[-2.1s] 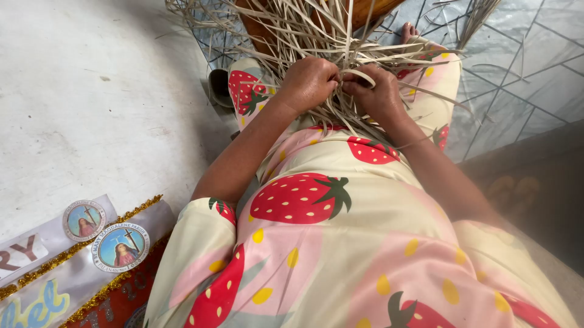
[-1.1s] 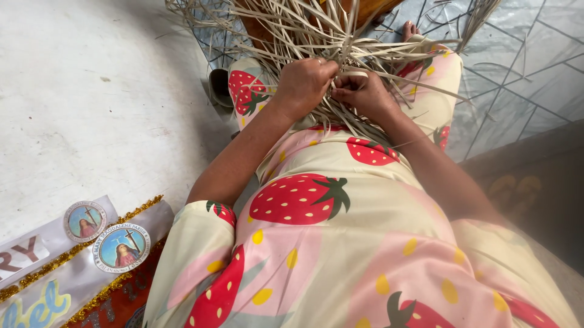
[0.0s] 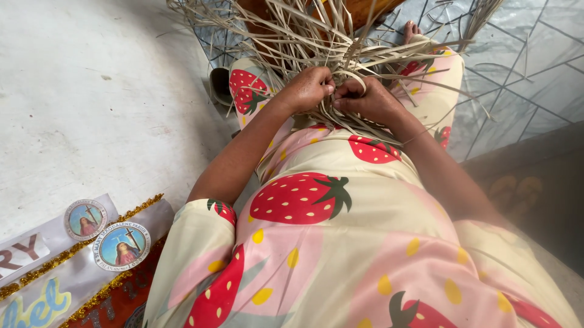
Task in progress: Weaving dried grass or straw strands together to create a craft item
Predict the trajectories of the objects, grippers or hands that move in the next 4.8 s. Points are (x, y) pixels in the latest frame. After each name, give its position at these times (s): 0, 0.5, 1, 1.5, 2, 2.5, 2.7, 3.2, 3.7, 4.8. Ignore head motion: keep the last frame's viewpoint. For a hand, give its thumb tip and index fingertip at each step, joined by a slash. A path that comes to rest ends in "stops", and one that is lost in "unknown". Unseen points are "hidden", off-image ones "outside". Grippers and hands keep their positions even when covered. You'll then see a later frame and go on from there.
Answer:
partly woven straw craft with loose strands: (339, 69) (348, 71) (353, 70) (353, 70) (341, 65) (340, 64) (339, 63) (342, 63) (347, 64) (346, 68)
left hand: (334, 89)/(331, 87) (343, 89)/(344, 73) (342, 93)/(347, 77) (337, 81)/(339, 60) (335, 82)/(328, 70) (336, 85)/(333, 72) (336, 84)/(333, 72) (332, 80)/(332, 79) (333, 78)/(336, 76) (335, 85)/(336, 83)
right hand: (335, 107)/(334, 98) (348, 106)/(349, 100) (353, 97)/(352, 95) (374, 78)/(376, 72) (346, 73)/(343, 72) (336, 84)/(340, 79) (338, 75)/(340, 78) (333, 95)/(333, 95) (332, 88)/(340, 103) (344, 74)/(347, 74)

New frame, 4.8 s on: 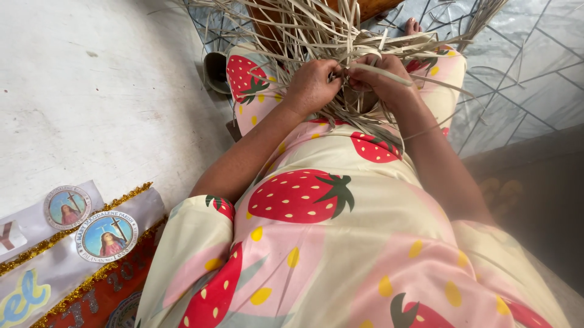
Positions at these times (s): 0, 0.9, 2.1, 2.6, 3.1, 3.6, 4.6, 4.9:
partly woven straw craft with loose strands: (351, 62) (344, 67) (344, 67) (339, 57) (335, 67) (329, 72) (330, 76) (326, 76)
left hand: (339, 79)/(340, 77) (322, 66)/(320, 68) (336, 72)/(331, 67) (329, 80)/(331, 77) (342, 77)/(333, 81) (315, 82)/(308, 83) (320, 89)/(310, 91) (314, 89)/(305, 91)
right hand: (349, 69)/(352, 69) (458, 55)/(411, 50) (361, 136)/(351, 134) (321, 93)/(308, 88) (346, 63)/(337, 62) (328, 83)/(317, 73) (329, 81)/(325, 84) (322, 83)/(321, 85)

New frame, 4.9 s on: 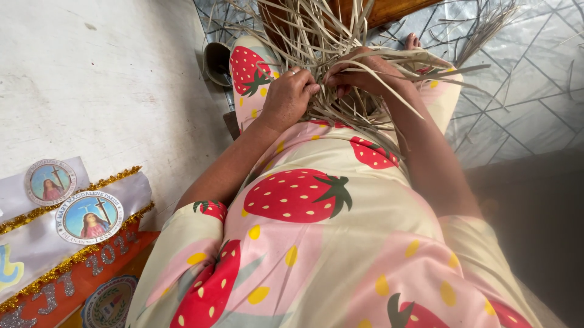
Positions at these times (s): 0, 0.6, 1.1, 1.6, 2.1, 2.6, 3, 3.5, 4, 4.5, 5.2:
partly woven straw craft with loose strands: (332, 75) (335, 75) (341, 75) (339, 70) (343, 65) (337, 59) (342, 59) (345, 68) (329, 67) (331, 69) (349, 73)
left hand: (318, 87)/(309, 88) (318, 83)/(322, 74) (340, 86)/(322, 88) (328, 73)/(322, 75) (332, 69)/(321, 87) (327, 78)/(331, 68) (342, 71)/(331, 34) (338, 68)/(315, 67) (304, 73)/(308, 70) (308, 64)/(314, 64) (342, 83)/(332, 91)
right hand: (327, 82)/(327, 83) (333, 80)/(333, 77) (331, 72)/(334, 69) (350, 70)/(349, 65) (337, 94)/(338, 89) (332, 78)/(329, 67) (293, 112)/(289, 109) (286, 129)/(280, 134) (328, 89)/(339, 95) (316, 103)/(339, 105) (360, 116)/(370, 115)

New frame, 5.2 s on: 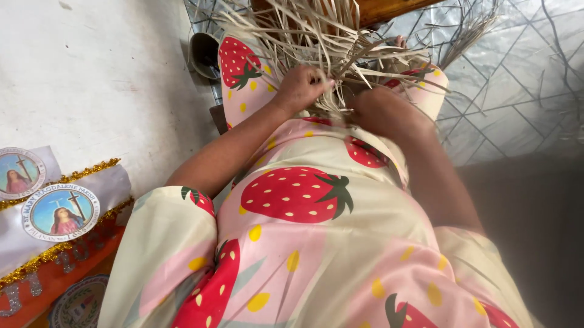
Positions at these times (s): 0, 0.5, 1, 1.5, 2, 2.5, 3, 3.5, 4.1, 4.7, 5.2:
partly woven straw craft with loose strands: (341, 73) (343, 71) (344, 69) (345, 68) (341, 64) (338, 62) (345, 64) (327, 64) (329, 69) (324, 70) (319, 72)
left hand: (335, 82)/(324, 90) (341, 71)/(342, 66) (335, 75)/(331, 72) (330, 75)/(327, 75) (333, 65)/(329, 68) (329, 66)/(327, 60) (335, 78)/(332, 72) (316, 58)/(308, 53) (314, 64)/(311, 56) (311, 72)/(307, 67) (310, 71)/(298, 73)
right hand: (351, 116)/(360, 115) (346, 53)/(348, 54) (356, 47)/(353, 44) (347, 37)/(351, 42) (349, 75)/(345, 68) (338, 108)/(326, 102) (359, 67)/(349, 46) (333, 56)/(330, 44) (328, 57)/(317, 52) (332, 64)/(313, 52) (316, 73)/(315, 67)

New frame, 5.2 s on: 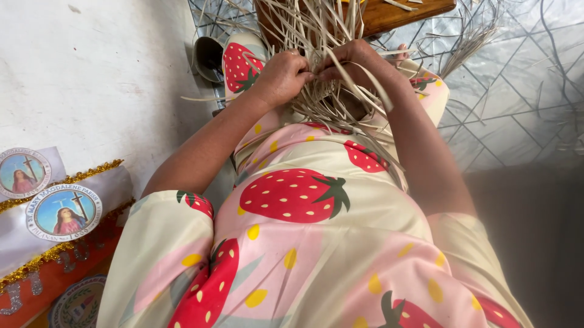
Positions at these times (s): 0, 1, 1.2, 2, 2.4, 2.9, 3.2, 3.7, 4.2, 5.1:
left hand: (313, 77)/(301, 79) (304, 83)/(299, 87) (303, 85)/(299, 86) (310, 89)/(290, 94) (311, 91)/(306, 94) (312, 85)/(310, 89) (309, 87)/(309, 91) (308, 91)/(306, 96) (310, 84)/(316, 83) (315, 80)/(321, 79)
right hand: (320, 79)/(318, 73) (314, 80)/(313, 75) (313, 81)/(317, 79) (328, 93)/(317, 85) (332, 50)/(328, 46) (331, 84)/(330, 77) (322, 81)/(319, 68) (314, 75)/(313, 72) (319, 105)/(315, 101) (320, 107)/(321, 101)

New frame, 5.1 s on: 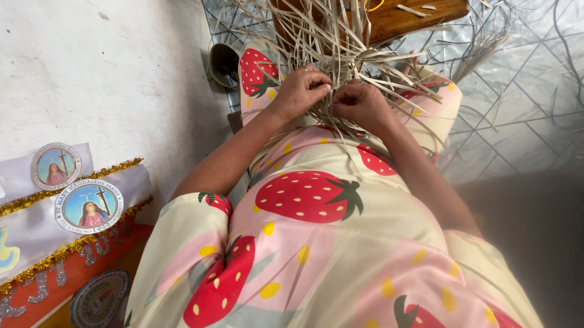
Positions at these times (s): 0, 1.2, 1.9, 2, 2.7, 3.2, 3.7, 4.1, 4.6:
left hand: (327, 84)/(334, 82) (326, 84)/(333, 78) (329, 75)/(331, 78) (331, 75)/(331, 75) (333, 86)/(339, 84) (333, 92)/(329, 90) (326, 82)/(327, 85) (335, 84)/(335, 77) (333, 84)/(337, 70)
right hand: (332, 110)/(333, 104) (336, 72)/(335, 69) (330, 112)/(324, 96) (338, 92)/(338, 91) (356, 69)/(354, 68) (342, 61)/(343, 63) (353, 65)/(356, 57) (338, 75)/(335, 68) (345, 73)/(342, 65)

